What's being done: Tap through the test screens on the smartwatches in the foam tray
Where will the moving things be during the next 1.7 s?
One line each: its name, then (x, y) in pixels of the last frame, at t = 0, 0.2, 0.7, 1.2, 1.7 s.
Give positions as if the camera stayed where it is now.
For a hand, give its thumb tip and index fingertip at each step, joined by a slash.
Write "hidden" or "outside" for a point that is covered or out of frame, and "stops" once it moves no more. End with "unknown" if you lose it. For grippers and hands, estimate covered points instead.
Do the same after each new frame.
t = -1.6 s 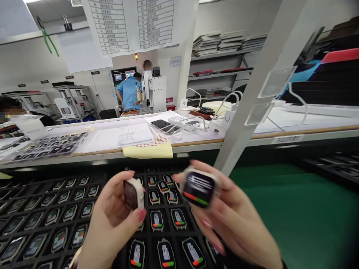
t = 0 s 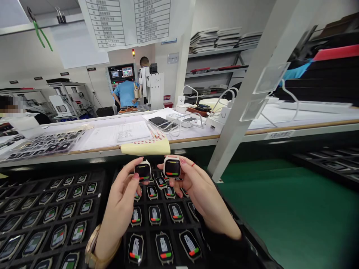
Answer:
left hand: (137, 172)/(141, 159) (140, 173)/(141, 159) (144, 175)/(141, 159) (148, 178)/(141, 160) (150, 180)/(144, 163)
right hand: (178, 160)/(166, 158) (176, 159)/(165, 159) (166, 171)/(161, 158) (165, 174)/(159, 158) (163, 174)/(160, 156)

